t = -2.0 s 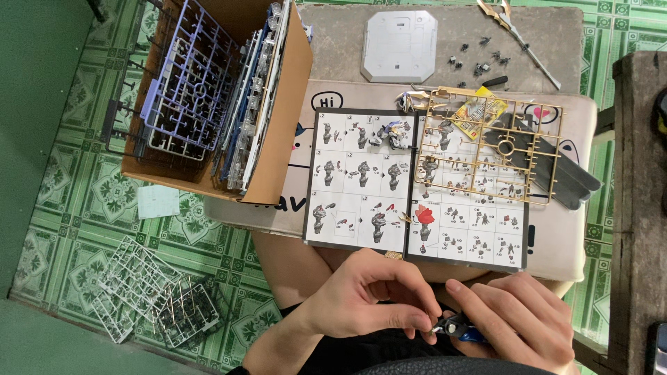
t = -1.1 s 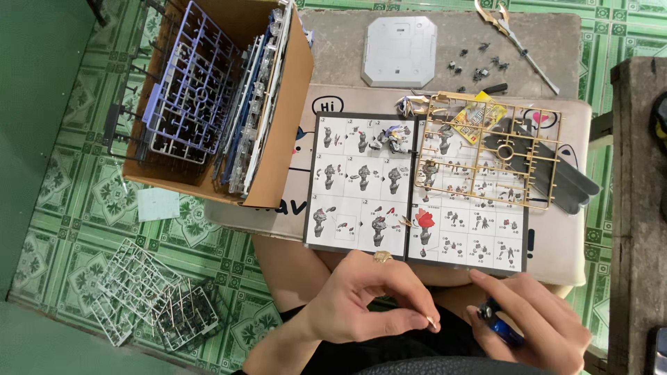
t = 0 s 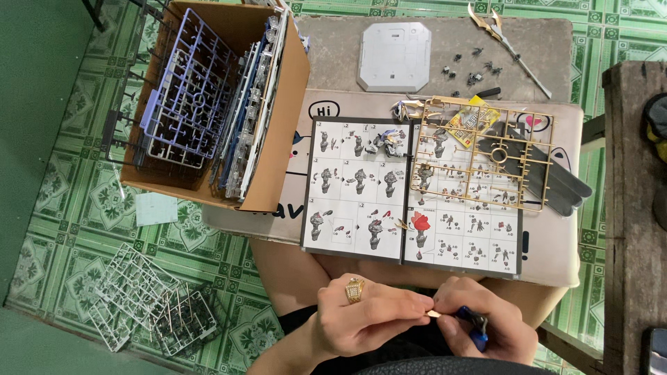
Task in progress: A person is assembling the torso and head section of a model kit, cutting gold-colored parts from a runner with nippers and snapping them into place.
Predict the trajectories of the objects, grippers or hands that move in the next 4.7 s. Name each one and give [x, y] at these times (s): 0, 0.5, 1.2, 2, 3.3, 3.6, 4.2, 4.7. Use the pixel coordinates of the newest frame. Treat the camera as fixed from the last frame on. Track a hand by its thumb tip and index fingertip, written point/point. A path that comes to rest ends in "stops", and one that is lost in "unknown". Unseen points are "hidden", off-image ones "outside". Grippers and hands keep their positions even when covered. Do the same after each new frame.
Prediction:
blue-handled nippers: [475, 327] [472, 331] [467, 330] [461, 327] [471, 310] [489, 297] [488, 251] [492, 260]
small gold model part: [432, 314] [424, 316] [423, 323] [425, 327] [423, 305] [419, 287] [436, 246] [445, 222]
left hand: [425, 319]/[422, 307] [429, 320]/[425, 312] [419, 328]/[428, 311] [420, 326]/[425, 319] [419, 307]/[424, 296] [417, 290]/[422, 269] [440, 228]/[441, 226] [397, 225]/[400, 209]
right hand: [441, 321]/[441, 306] [442, 327]/[437, 310] [455, 326]/[459, 281] [456, 322]/[464, 278] [450, 297]/[469, 265] [459, 290]/[479, 258] [469, 246]/[475, 233] [475, 259]/[480, 237]

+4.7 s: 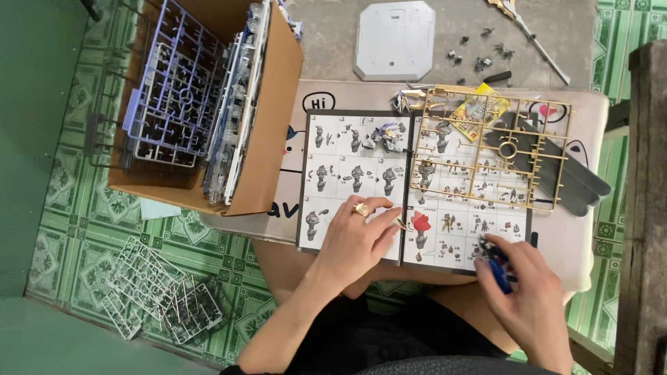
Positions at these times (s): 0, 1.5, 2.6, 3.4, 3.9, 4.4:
blue-handled nippers: [496, 266] [443, 328] [451, 340] [462, 331] [455, 328] [451, 334]
small gold model part: [401, 223] [411, 319] [409, 332] [411, 314] [409, 305] [409, 312]
left hand: [395, 227]/[399, 210] [406, 323]/[405, 316] [405, 339]/[410, 335] [403, 315]/[404, 318] [410, 325]/[401, 301] [406, 324]/[403, 302]
right hand: [478, 264]/[484, 239] [437, 312]/[452, 281] [446, 310]/[451, 288] [444, 300]/[455, 282] [438, 296]/[446, 277] [441, 307]/[447, 281]

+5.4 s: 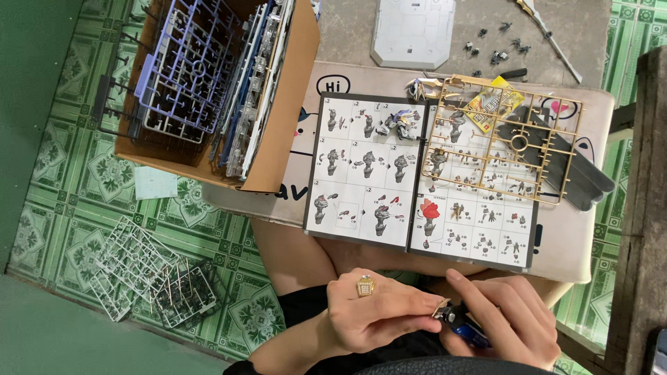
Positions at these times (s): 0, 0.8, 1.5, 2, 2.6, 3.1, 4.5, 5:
blue-handled nippers: [462, 325] [477, 325] [466, 321] [465, 321] [497, 237] [493, 240] [472, 246] [465, 269]
small gold model part: [439, 308] [435, 318] [427, 325] [427, 326] [416, 262] [424, 294] [399, 239] [410, 266]
left hand: [439, 325]/[431, 297] [431, 312]/[436, 299] [429, 316]/[433, 311] [429, 319]/[435, 315] [413, 259]/[420, 251] [419, 294]/[427, 281] [397, 241]/[396, 237] [387, 232]/[384, 228]
right hand: [449, 314]/[453, 273] [469, 312]/[465, 274] [454, 320]/[456, 274] [452, 323]/[457, 274] [484, 237]/[502, 212] [482, 241]/[497, 218] [460, 246]/[477, 218] [449, 269]/[451, 244]

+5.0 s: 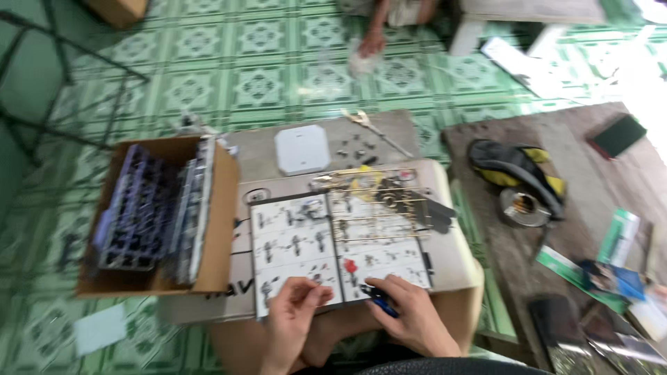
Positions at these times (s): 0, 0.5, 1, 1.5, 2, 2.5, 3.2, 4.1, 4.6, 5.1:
blue-handled nippers: [378, 298] [379, 327] [373, 330] [368, 323] [361, 300] [362, 303] [361, 312] [366, 320] stops
small gold model part: [333, 306] [340, 324] [341, 330] [331, 302] [331, 282] [333, 286] [331, 294] [332, 302] stops
left hand: [318, 291]/[316, 289] [334, 337]/[328, 320] [338, 341]/[333, 326] [329, 311]/[323, 306] [328, 289]/[324, 283] [332, 297]/[329, 290] [327, 308]/[328, 300] [331, 314]/[328, 306] [332, 319]/[328, 310] [331, 323]/[328, 311]
right hand: [367, 302]/[364, 283] [354, 333]/[352, 319] [349, 334]/[350, 327] [361, 319]/[361, 280] [363, 301]/[355, 261] [358, 296]/[355, 263] [357, 305]/[356, 273] [361, 309]/[361, 280] stops

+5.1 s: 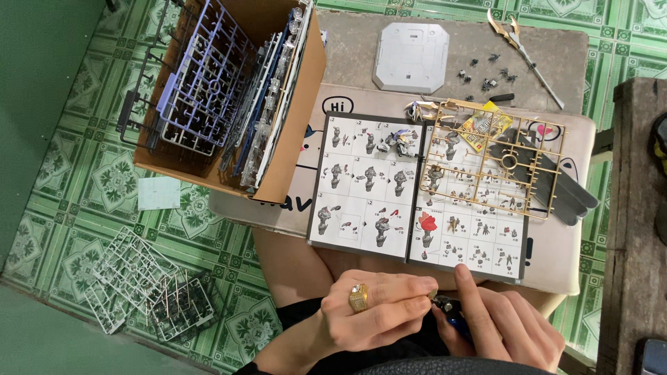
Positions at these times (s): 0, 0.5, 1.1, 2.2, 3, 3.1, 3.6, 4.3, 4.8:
blue-handled nippers: [453, 316] [456, 315] [478, 320] [488, 283] [488, 275] [489, 276] [517, 253] [496, 238] [505, 244]
small gold model part: [431, 295] [432, 295] [439, 297] [422, 279] [421, 262] [421, 259] [401, 222] hidden hidden
left hand: [425, 314]/[428, 300] [427, 311]/[430, 297] [433, 307]/[432, 299] [417, 286]/[413, 272] [418, 271]/[415, 258] [418, 269]/[414, 253] [396, 224]/[398, 219] [451, 218]/[440, 215] [469, 237]/[474, 217]
right hand: [445, 297]/[459, 265] [440, 294]/[457, 270] [447, 304]/[456, 274] [465, 279]/[468, 247] [469, 271]/[469, 243] [468, 271]/[469, 244] [499, 252]/[515, 228] [483, 234]/[504, 210] [490, 243]/[511, 212]

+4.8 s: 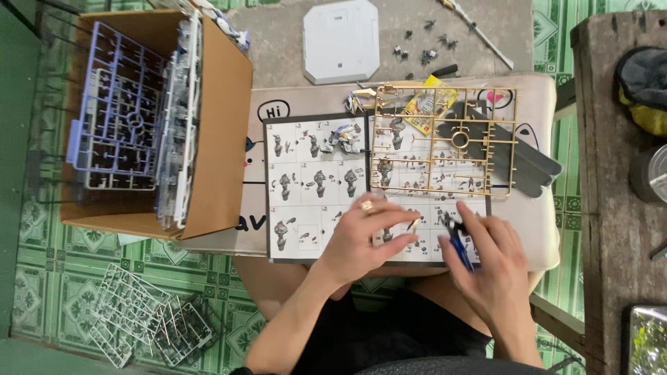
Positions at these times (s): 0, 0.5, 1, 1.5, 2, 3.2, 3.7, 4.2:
blue-handled nippers: [457, 239] [414, 337] [402, 337] [403, 332] [405, 345] [398, 347] [405, 346] [399, 343]
small gold model part: [413, 224] [364, 309] [349, 329] [357, 324] [360, 336] [359, 342] [361, 333] [362, 334]
left hand: [415, 238]/[418, 216] [352, 328]/[365, 296] [337, 347]/[345, 317] [346, 332]/[352, 311] [347, 343]/[356, 322] [349, 350]/[356, 333] [350, 344]/[357, 319] [352, 349]/[357, 332]
right hand: [443, 238]/[459, 202] [408, 323]/[402, 271] [394, 325]/[398, 276] [394, 324]/[405, 277] [394, 334]/[403, 288] [387, 343]/[396, 293] [390, 328]/[402, 292] [385, 329]/[399, 291]

